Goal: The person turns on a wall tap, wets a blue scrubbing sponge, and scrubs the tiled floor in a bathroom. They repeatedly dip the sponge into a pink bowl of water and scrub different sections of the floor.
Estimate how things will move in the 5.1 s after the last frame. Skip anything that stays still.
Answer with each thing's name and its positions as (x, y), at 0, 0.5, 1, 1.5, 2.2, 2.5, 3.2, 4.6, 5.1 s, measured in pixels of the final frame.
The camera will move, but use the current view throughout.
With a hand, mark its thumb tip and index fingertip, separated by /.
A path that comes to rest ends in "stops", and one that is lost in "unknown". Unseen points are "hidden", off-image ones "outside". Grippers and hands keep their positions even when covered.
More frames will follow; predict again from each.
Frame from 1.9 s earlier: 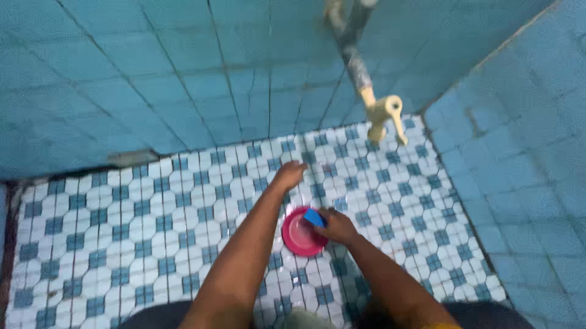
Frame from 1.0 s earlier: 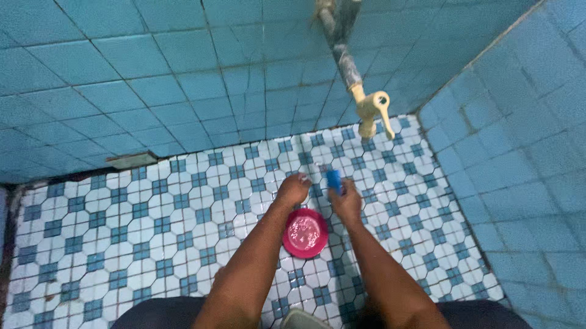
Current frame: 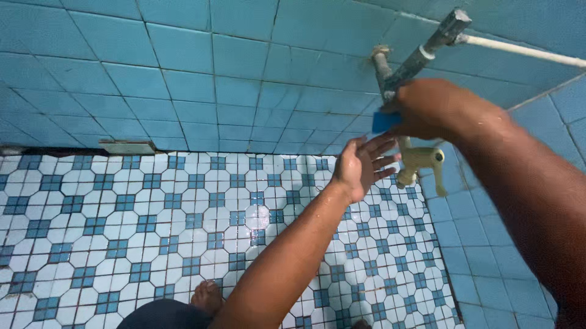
blue scrubbing brush: (386, 122) (389, 144) (412, 126) (406, 123) (369, 114) (375, 127) (405, 104) (329, 243) (305, 269)
left hand: (362, 136)/(391, 135) (360, 132)/(383, 127) (360, 129)/(388, 122) (359, 136)/(378, 126) (350, 132)/(363, 115) (344, 125)/(355, 109) (352, 135)/(367, 119) (291, 216)/(280, 211) (294, 227)/(287, 220)
right hand: (399, 128)/(401, 120) (402, 134)/(409, 132) (419, 138)/(407, 114) (418, 127)/(408, 115) (390, 123)/(373, 114) (398, 139)/(377, 124) (416, 105)/(409, 92) (327, 248)/(335, 240) (305, 278)/(312, 269)

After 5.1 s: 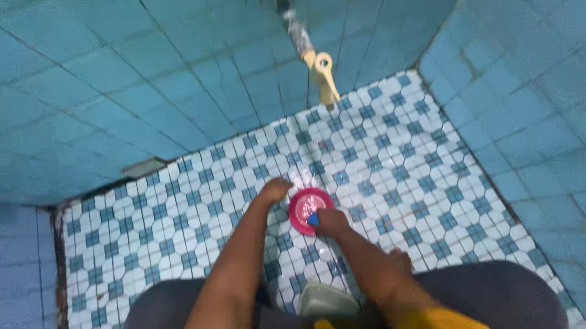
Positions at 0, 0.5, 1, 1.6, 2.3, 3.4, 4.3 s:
blue scrubbing brush: (313, 219) (346, 86) (282, 26) (309, 45) (284, 84) (346, 71) (326, 46)
left hand: (292, 185)/(286, 181) (289, 100)/(295, 93) (258, 70)/(284, 58) (253, 68)/(286, 56) (259, 77)/(274, 65) (266, 75)/(277, 62) (298, 82)/(314, 78)
right hand: (315, 227)/(321, 217) (355, 92)/(353, 77) (285, 46)/(279, 13) (324, 53)/(305, 28) (299, 90)/(282, 77) (341, 86)/(333, 74) (323, 67)/(319, 36)

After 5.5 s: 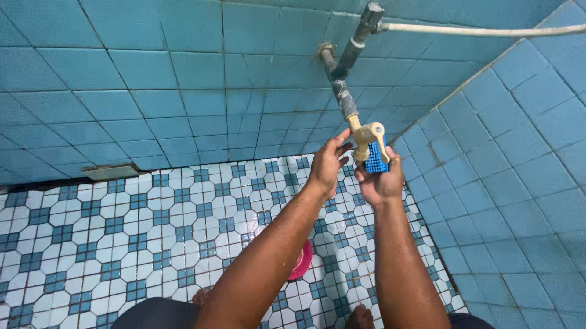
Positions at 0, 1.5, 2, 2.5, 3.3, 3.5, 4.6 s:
blue scrubbing brush: (375, 157) (368, 163) (365, 188) (308, 254) (297, 278) (303, 289) (303, 308)
left hand: (336, 140)/(351, 129) (349, 161)/(350, 148) (351, 189)/(349, 183) (315, 212)/(304, 205) (333, 147)/(330, 135) (374, 142)/(373, 121) (303, 159)/(327, 165)
right hand: (392, 150)/(373, 147) (367, 167)/(376, 156) (344, 202)/(376, 181) (310, 270)/(317, 251) (307, 294)/(300, 279) (311, 304)/(306, 292) (351, 179)/(349, 178)

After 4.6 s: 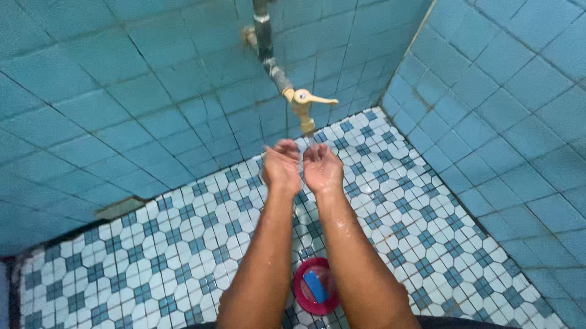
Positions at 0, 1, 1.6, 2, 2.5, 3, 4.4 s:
left hand: (263, 140)/(287, 139) (308, 126)/(313, 124) (285, 149)/(299, 139) (297, 164)/(308, 158) (298, 124)/(305, 118) (285, 159)/(298, 154) (245, 20)/(250, 25)
right hand: (326, 147)/(323, 147) (306, 46)/(300, 64) (329, 145)/(323, 140) (341, 145)/(338, 142) (321, 44)/(316, 57) (333, 156)/(328, 156) (304, 27)/(299, 35)

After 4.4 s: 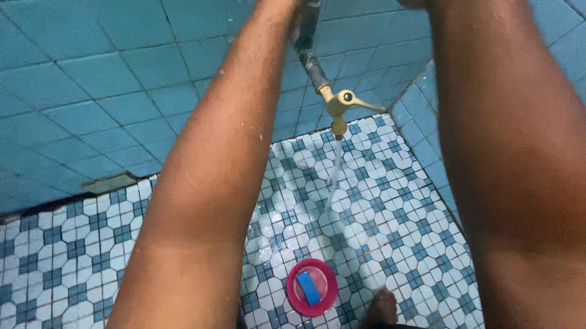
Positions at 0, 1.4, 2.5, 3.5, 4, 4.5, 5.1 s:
left hand: (295, 6)/(297, 13) (317, 43)/(324, 49) (319, 110)/(330, 106) (335, 112)/(344, 111) (323, 147)/(330, 146) (353, 101)/(351, 71) (377, 117)/(384, 94)
right hand: (366, 23)/(359, 31) (353, 27)/(335, 32) (374, 105)/(359, 110) (371, 54)/(370, 75) (355, 139)/(351, 144) (334, 185)/(329, 184) (324, 204)/(319, 209)

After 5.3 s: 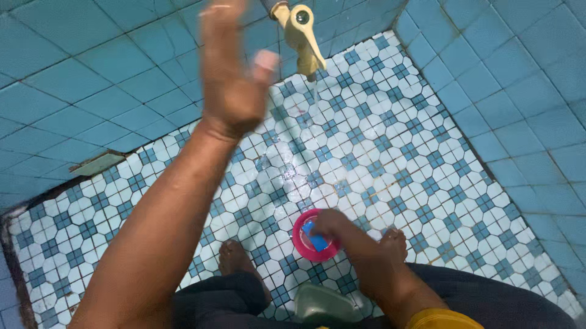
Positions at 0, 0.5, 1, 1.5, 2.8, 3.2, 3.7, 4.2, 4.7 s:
blue scrubbing brush: (315, 237) (324, 204) (353, 203) (391, 240) (542, 254) (536, 232) (558, 233) (445, 191) (535, 212)
pink plastic bowl: (317, 235) (317, 235) (317, 235) (317, 235) (426, 259) (445, 264) (500, 253) stops
left hand: (271, 60)/(254, 8) (259, 159)/(246, 135) (308, 173)/(302, 151) (367, 175)/(366, 156) (399, 248)/(397, 247) (414, 248)/(409, 235) (432, 201)/(427, 178) (427, 168)/(421, 149) (458, 168)/(464, 149)
right hand: (313, 235)/(322, 231) (326, 213)/(328, 201) (348, 199)/(348, 194) (384, 242)/(382, 237) (493, 247)/(502, 252) (487, 234)/(500, 230) (510, 237)/(524, 240) (409, 203)/(416, 191) (490, 221)/(509, 221)

